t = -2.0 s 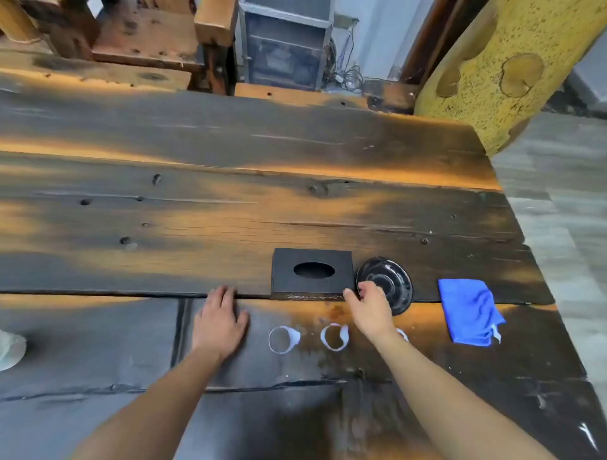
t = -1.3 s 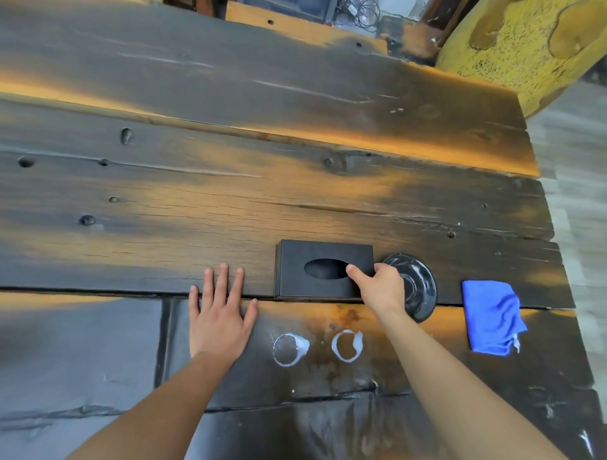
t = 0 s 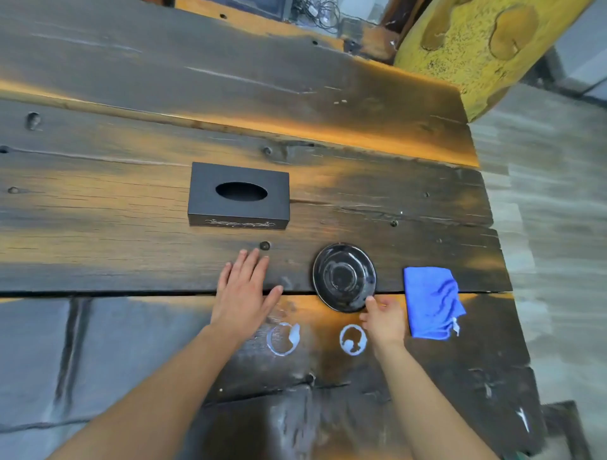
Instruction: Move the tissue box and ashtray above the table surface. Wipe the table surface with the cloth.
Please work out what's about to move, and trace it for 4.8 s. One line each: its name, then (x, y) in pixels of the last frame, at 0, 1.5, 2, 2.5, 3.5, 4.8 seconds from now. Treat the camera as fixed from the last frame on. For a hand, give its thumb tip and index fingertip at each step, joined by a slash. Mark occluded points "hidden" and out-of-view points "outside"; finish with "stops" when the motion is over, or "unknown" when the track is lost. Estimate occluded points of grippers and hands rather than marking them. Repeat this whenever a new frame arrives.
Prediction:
round black ashtray: (344, 277) (347, 205) stops
blue cleaning cloth: (432, 302) (432, 297) (424, 299) (361, 320) (216, 281) outside
left hand: (278, 285)/(265, 258) (296, 279)/(280, 251) (298, 280)/(281, 251) (266, 279)/(260, 264) (120, 341)/(108, 308) (207, 370)/(206, 335)
right hand: (369, 297)/(368, 307) (419, 277)/(434, 269) (415, 294)/(426, 283) (371, 311)/(364, 300) (195, 306)/(195, 272) outside

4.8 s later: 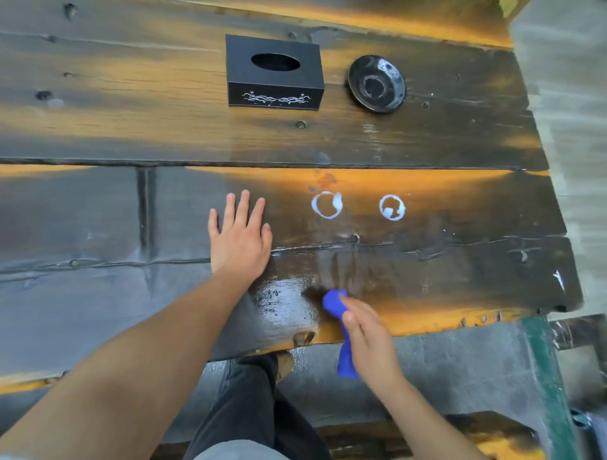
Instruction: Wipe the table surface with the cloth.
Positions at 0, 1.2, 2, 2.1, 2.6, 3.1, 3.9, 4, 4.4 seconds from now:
blue cleaning cloth: (343, 332) (329, 208) (445, 221) (449, 216) (397, 160) (300, 205) (333, 248) (333, 247) (279, 257)
left hand: (263, 224)/(257, 200) (262, 225)/(256, 200) (263, 224)/(258, 200) (263, 224)/(257, 201) (263, 225)/(256, 202) (198, 238)/(189, 217) (196, 243)/(186, 217) stops
right hand: (345, 310)/(335, 297) (313, 256)/(306, 234) (453, 220)/(456, 213) (456, 209)/(463, 203) (367, 195)/(375, 179) (277, 239)/(281, 214) (325, 266)/(323, 247) (326, 265)/(325, 246) (268, 274)/(265, 255)

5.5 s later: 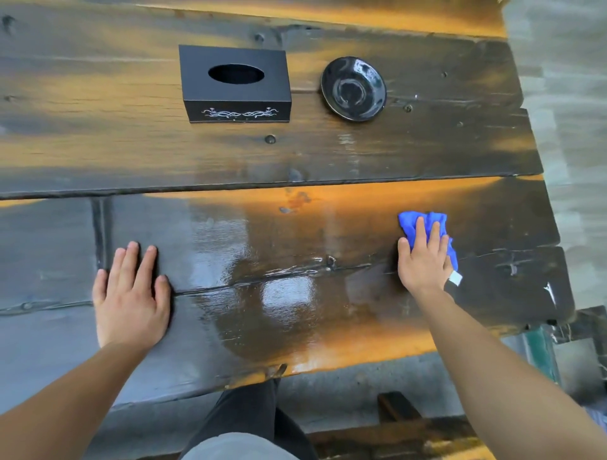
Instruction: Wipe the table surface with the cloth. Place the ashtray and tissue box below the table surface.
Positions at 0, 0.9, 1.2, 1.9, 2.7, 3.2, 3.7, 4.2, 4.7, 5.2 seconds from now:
black tissue box: (235, 83) (235, 83) (235, 83) (235, 83) (235, 83) (236, 83) (238, 84) (229, 131) (239, 210) (241, 206)
round black ashtray: (353, 89) (353, 86) (353, 88) (336, 196) (339, 209) stops
blue cleaning cloth: (427, 241) (405, 214) stops
left hand: (156, 279)/(146, 250) (221, 201)/(206, 177) (221, 202)/(206, 177) (221, 200)/(205, 176) (181, 209)/(156, 187) (165, 223)/(134, 201) stops
right hand: (405, 241)/(422, 223) (362, 111)/(361, 123) (359, 120)/(366, 121) (363, 219)/(360, 218) (340, 163)/(350, 160) (259, 66)/(275, 80) (257, 71)/(280, 83) (257, 122)/(274, 138) (265, 197)/(280, 207) (268, 193)/(283, 200)

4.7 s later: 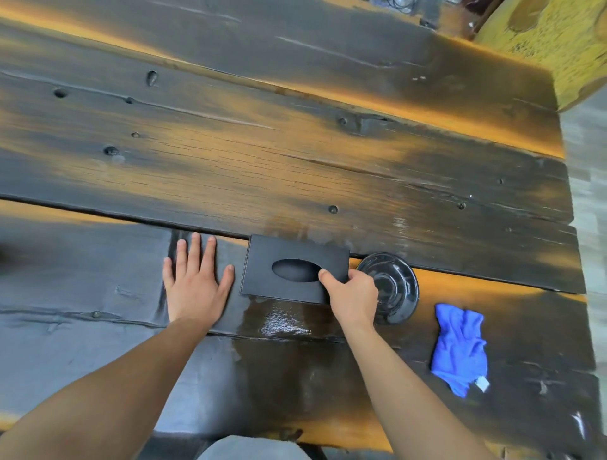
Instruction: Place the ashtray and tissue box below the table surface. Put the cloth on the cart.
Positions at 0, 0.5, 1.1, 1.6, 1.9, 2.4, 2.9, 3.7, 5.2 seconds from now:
blue cleaning cloth: (460, 348) (460, 348) (460, 348) (528, 380) (528, 426) outside outside outside outside
left hand: (228, 266)/(207, 238) (229, 265)/(209, 238) (318, 354)/(307, 335) (390, 378)/(387, 336) (389, 379)/(388, 338) (499, 455)/(489, 440) outside outside outside
right hand: (323, 268)/(332, 278) (328, 266)/(337, 272) (437, 338)/(454, 329) (447, 348)/(456, 329) (443, 383)/(447, 364) outside outside outside outside

